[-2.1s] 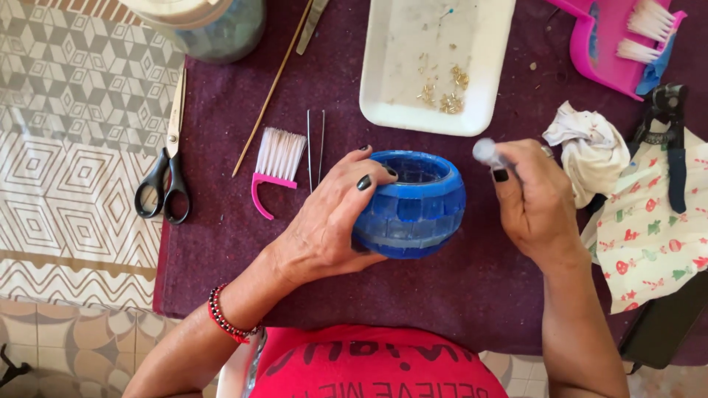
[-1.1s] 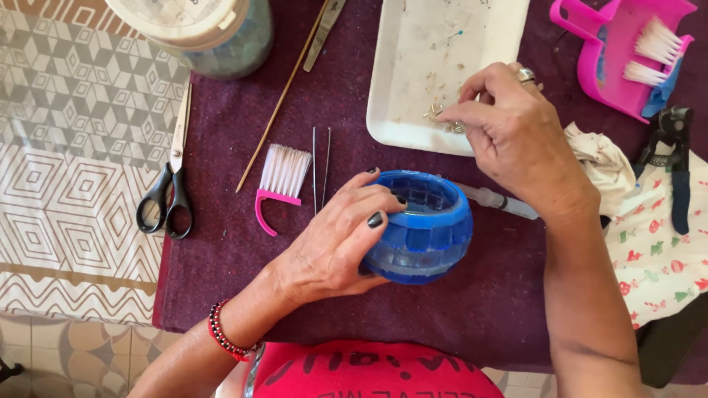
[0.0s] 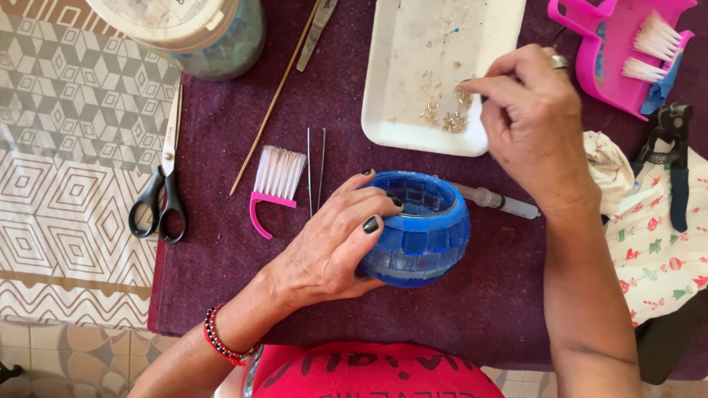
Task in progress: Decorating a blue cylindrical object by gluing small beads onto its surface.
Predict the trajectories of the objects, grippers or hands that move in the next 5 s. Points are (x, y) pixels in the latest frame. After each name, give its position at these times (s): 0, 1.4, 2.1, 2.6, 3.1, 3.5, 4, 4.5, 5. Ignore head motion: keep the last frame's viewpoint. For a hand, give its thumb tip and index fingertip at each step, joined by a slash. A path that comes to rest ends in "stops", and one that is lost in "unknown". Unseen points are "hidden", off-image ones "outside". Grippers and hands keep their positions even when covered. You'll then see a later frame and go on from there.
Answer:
right hand: (491, 85)/(464, 85) (497, 101)/(467, 60) (489, 77)/(481, 79) (461, 89)/(460, 89) (458, 94)/(458, 95) (468, 87)/(463, 88) (456, 264)/(453, 239) (429, 276)/(424, 256) (438, 270)/(435, 255)

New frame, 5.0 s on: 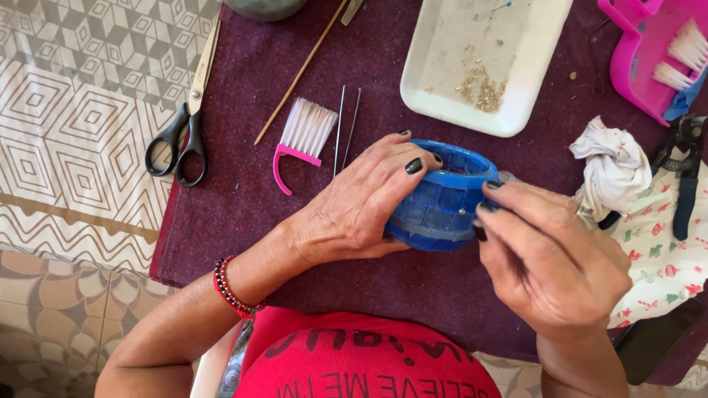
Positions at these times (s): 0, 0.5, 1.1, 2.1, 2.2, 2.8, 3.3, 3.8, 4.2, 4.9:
right hand: (482, 224)/(479, 210) (477, 236)/(467, 214) (486, 241)/(459, 220) (477, 246)/(466, 221) (478, 236)/(464, 222) (480, 239)/(473, 220) (471, 230)/(472, 219) (483, 234)/(469, 213) (488, 230)/(472, 207) (476, 225)/(467, 198)

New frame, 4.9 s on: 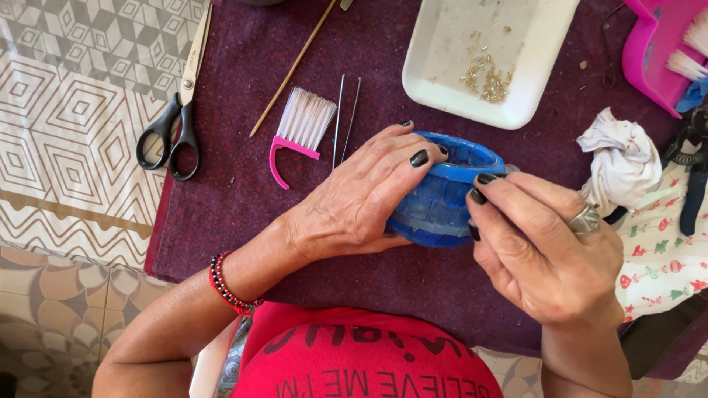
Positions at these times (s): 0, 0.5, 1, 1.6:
right hand: (482, 224)/(473, 195) (482, 251)/(507, 242) (471, 266)/(493, 257) (467, 269)/(487, 250)

